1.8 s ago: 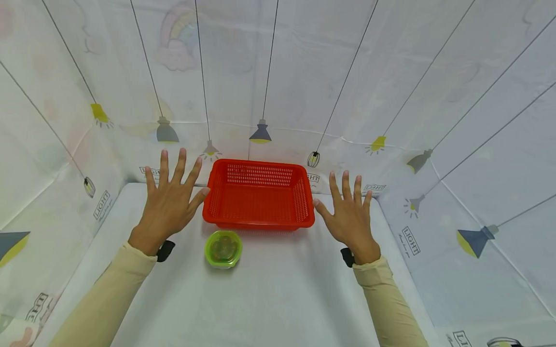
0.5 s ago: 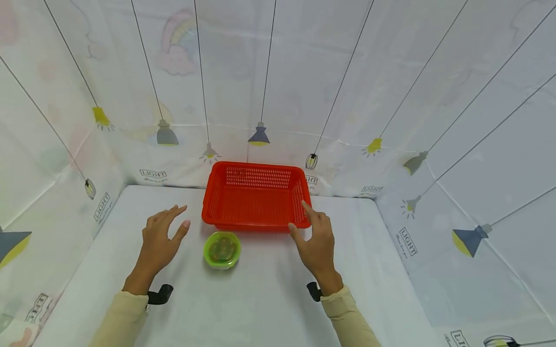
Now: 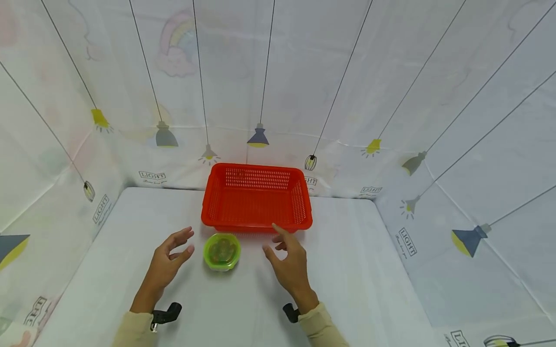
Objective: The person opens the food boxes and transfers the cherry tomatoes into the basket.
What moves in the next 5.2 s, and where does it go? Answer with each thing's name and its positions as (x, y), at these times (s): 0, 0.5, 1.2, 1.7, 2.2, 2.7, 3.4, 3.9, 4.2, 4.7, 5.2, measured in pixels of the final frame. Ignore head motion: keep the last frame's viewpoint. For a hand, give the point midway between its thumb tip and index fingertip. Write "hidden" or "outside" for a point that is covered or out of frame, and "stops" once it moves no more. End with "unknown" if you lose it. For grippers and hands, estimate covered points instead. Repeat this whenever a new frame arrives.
round green plastic lid: (222, 251) (222, 251) (222, 251) (222, 251) (221, 250) (223, 250) (224, 250) (243, 250) (255, 252) (264, 256) (262, 260)
left hand: (202, 236) (205, 245) (209, 249) (210, 251) (214, 252) stops
right hand: (275, 233) (257, 245) (249, 254) (239, 259) (236, 262) (236, 264) (241, 261) (259, 263) (269, 265) (277, 268) (277, 271)

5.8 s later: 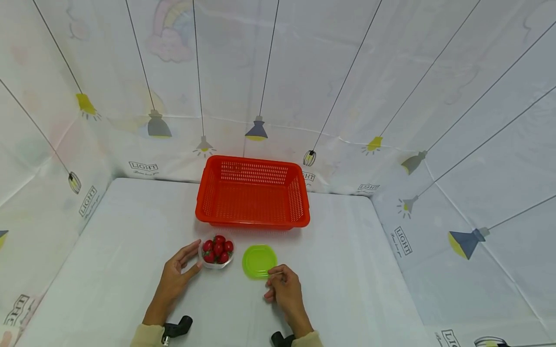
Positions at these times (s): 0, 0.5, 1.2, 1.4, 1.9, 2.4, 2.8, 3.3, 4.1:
right hand: (276, 272) (275, 267) (246, 245) (239, 241) (227, 241) stops

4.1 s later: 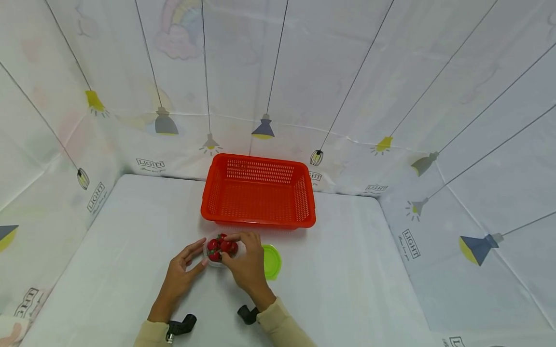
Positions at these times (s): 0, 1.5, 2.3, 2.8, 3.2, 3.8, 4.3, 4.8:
red cherry tomato: (225, 246) (247, 191) (250, 188) (254, 194) (255, 199) (252, 200) (248, 204) (248, 204)
right hand: (232, 244) (254, 191) (257, 186) (260, 193) (261, 197) (263, 194) (261, 176) (253, 178)

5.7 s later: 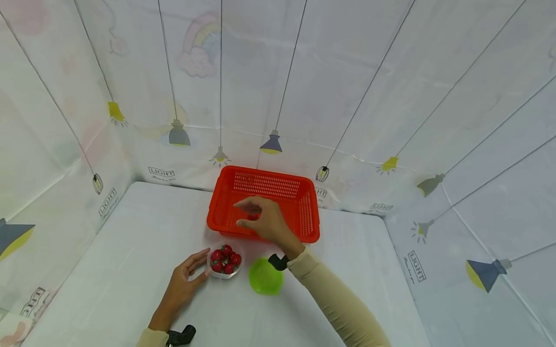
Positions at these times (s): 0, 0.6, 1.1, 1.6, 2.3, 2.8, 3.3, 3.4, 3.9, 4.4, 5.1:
right hand: (244, 213) (236, 231) (232, 246) (231, 253) (226, 260) (223, 262) (224, 263) (224, 264) (223, 264) (223, 261) (223, 260)

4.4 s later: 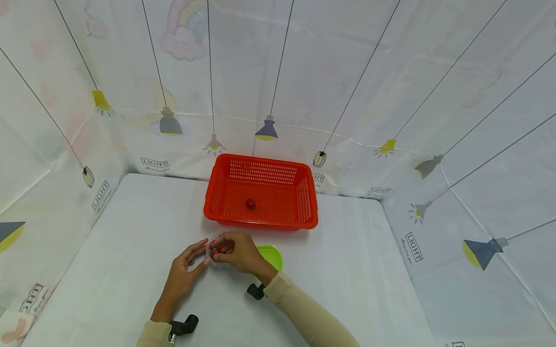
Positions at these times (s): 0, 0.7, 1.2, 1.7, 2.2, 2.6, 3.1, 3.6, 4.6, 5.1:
red cherry tomato: (216, 251) (215, 251) (217, 245) (231, 218) (243, 206) (252, 198) (256, 193) (257, 192) (261, 189) (259, 195)
right hand: (222, 251) (221, 250) (225, 242) (238, 217) (250, 207) (258, 197) (265, 190) (266, 189) (269, 187) (266, 192)

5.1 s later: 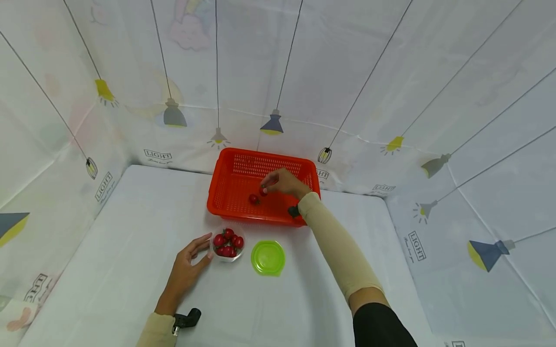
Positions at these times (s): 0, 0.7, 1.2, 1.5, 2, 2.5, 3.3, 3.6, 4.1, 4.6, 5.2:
right hand: (270, 188) (272, 190) (272, 193) (273, 195) (275, 197) (278, 183) (269, 187) (264, 195) (259, 220) (254, 233) (252, 237)

